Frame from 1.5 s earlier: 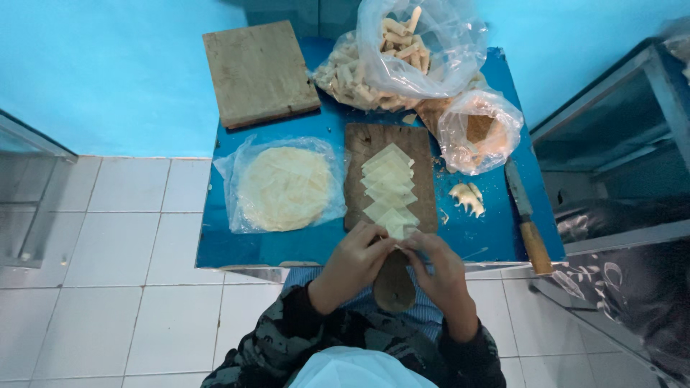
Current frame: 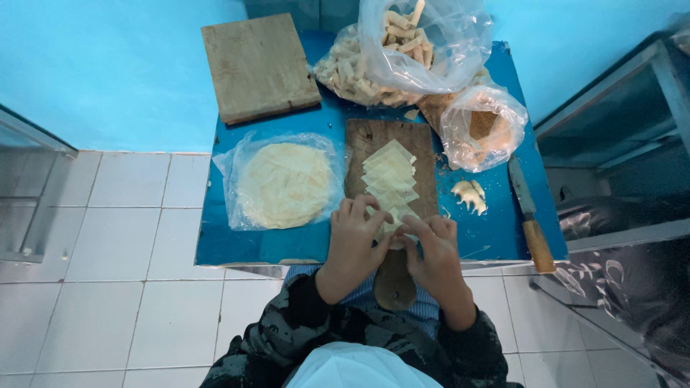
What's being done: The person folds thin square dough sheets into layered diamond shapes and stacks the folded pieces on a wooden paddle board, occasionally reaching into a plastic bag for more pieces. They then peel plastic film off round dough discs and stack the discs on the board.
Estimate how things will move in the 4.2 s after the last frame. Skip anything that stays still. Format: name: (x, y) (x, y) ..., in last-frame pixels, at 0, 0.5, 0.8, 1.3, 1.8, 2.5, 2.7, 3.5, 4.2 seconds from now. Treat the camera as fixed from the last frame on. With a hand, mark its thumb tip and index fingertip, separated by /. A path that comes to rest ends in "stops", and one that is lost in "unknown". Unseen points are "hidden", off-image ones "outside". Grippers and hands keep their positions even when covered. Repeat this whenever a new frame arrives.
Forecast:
small pale plastic spoon: hidden hidden hidden hidden hidden (485, 140) (476, 138) (489, 135) (502, 131)
thin pale dough wrapper: (394, 228) (394, 226) (395, 223) (397, 209) (403, 217) hidden hidden hidden hidden
left hand: (388, 236)/(387, 224) (387, 235)/(388, 228) (388, 228)/(388, 221) (385, 226)/(385, 192) (403, 225)/(384, 188) (370, 216)/(360, 194) (377, 220)/(370, 199) (376, 232)/(366, 221) (376, 223)/(375, 208)
right hand: (404, 238)/(404, 216) (404, 234)/(405, 212) (403, 230)/(407, 214) (410, 213)/(416, 193) (412, 226)/(431, 181) (473, 148)/(493, 127) (473, 142)/(489, 124) (471, 129)/(488, 110) (537, 140)/(569, 132)

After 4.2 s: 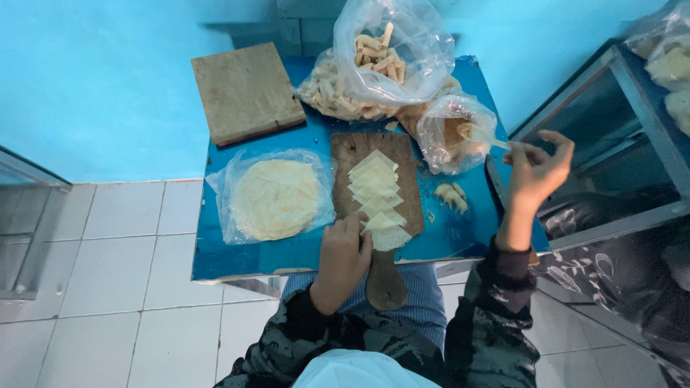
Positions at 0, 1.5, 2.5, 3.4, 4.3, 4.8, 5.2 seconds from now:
small pale plastic spoon: (481, 137) (475, 139) (458, 145) stops
left hand: (368, 233)/(366, 218) (372, 239)/(368, 215) (379, 240)/(382, 227) (385, 245)/(384, 240) (385, 252)/(380, 248) (382, 253)/(382, 247) (380, 247)/(378, 243)
right hand: (515, 143)/(543, 134) (489, 167)/(511, 157) (388, 246)/(400, 232) (396, 252)/(405, 235) (395, 253)/(397, 239) (398, 250)/(408, 221) (392, 250)/(398, 232)

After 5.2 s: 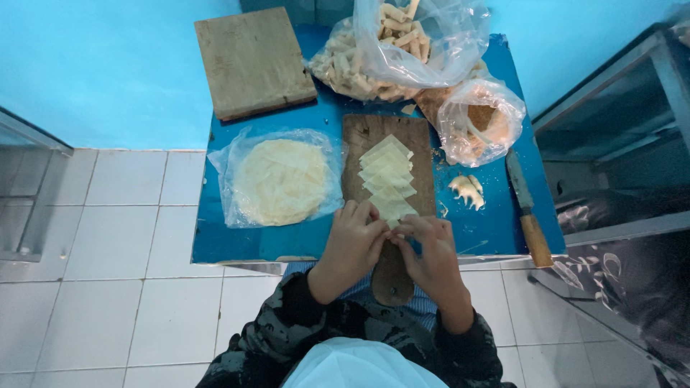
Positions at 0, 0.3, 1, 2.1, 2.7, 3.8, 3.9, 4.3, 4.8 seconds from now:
small pale plastic spoon: (479, 135) (479, 135) (479, 135) (486, 129) (477, 115) (431, 185) (413, 197) (405, 200) (418, 195)
thin pale dough wrapper: (392, 228) (390, 226) (396, 210) hidden hidden hidden hidden hidden hidden
left hand: (385, 235)/(383, 230) (383, 233)/(382, 226) (389, 225)/(381, 193) (371, 206)/(359, 184) (370, 208)/(362, 189) (375, 202)/(371, 185) stops
right hand: (397, 239)/(406, 221) (397, 236)/(402, 223) (401, 218)/(421, 189) (479, 130)/(496, 118) (489, 118)/(488, 96) (467, 187)/(481, 172) (446, 197)/(461, 182) (439, 211)/(455, 198) (451, 204)/(471, 189)

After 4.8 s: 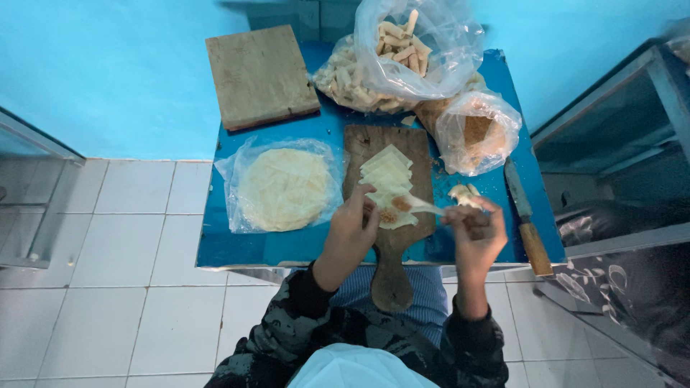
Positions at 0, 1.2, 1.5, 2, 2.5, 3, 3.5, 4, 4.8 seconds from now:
left hand: (378, 209)/(373, 190) (389, 216)/(389, 208) (391, 223)/(389, 217) (383, 226)/(388, 217) (385, 241)/(389, 233) (382, 240)/(384, 234) (384, 240)/(384, 235) (385, 238)/(381, 231) (375, 214)/(374, 201)
right hand: (453, 214)/(472, 199) (403, 220)/(408, 204) (400, 232)/(413, 202) (400, 227)/(404, 207) (402, 243)/(408, 223) (397, 249)/(396, 231) (400, 240)/(399, 211) (397, 238)/(397, 212) (393, 229)/(388, 203)

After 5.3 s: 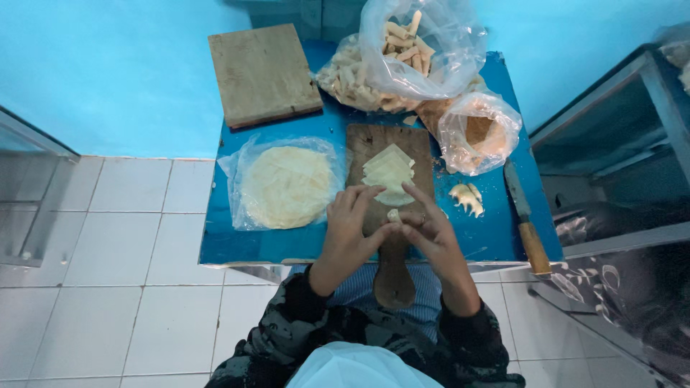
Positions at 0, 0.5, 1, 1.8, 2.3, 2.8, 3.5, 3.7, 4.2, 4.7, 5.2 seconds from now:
small pale plastic spoon: hidden hidden hidden (476, 136) (491, 167) (390, 211) (439, 188) (507, 150) hidden hidden hidden
thin pale dough wrapper: (394, 217) (415, 70) hidden hidden hidden hidden hidden hidden hidden hidden hidden
thin pale dough wrapper: (392, 195) (392, 195) (392, 195) (393, 193) (384, 204) (374, 215) (377, 216) (378, 217) (380, 217) (374, 209) (374, 212)
left hand: (397, 227)/(382, 188) (380, 211)/(364, 180) (381, 211)/(369, 186) (377, 195)/(373, 180) (372, 208)/(367, 193) (358, 217)/(350, 199) (360, 215)/(358, 200) (363, 216)/(363, 203) (370, 222)/(367, 218) (370, 224)/(368, 211) (374, 239)/(370, 222)
right hand: (400, 230)/(408, 185) (478, 95)/(503, 46) (475, 140)/(484, 125) (500, 137)/(508, 124) (524, 175)/(540, 164) (425, 217)/(434, 203) (473, 208)/(489, 205) (531, 166)/(554, 153) (397, 226)/(403, 200) (380, 225)/(387, 194) (389, 228)/(384, 198)

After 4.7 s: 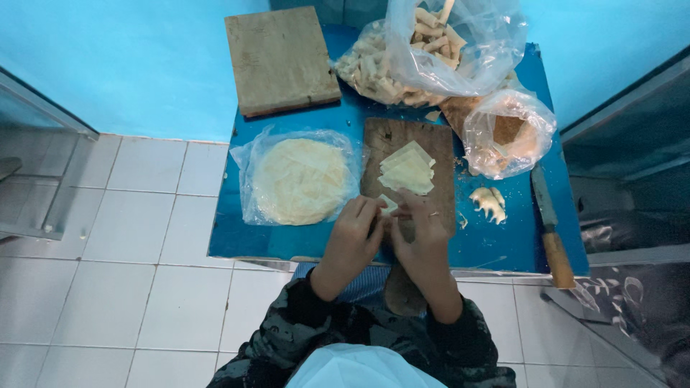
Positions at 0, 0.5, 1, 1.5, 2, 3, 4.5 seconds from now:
thin pale dough wrapper: (388, 207) (389, 209) (392, 215) (392, 220) (392, 217) (389, 214) (509, 174)
left hand: (382, 220)/(381, 207) (385, 237)/(383, 218) (387, 231)/(387, 224) (388, 230)/(386, 226) (389, 235)/(386, 228) (387, 227)/(385, 214) (392, 205)/(370, 166)
right hand: (393, 222)/(402, 191) (401, 225)/(399, 195) (402, 229)/(402, 210) (404, 232)/(404, 198) (401, 229)/(401, 199) (403, 228)/(394, 206) (511, 179)/(561, 174)

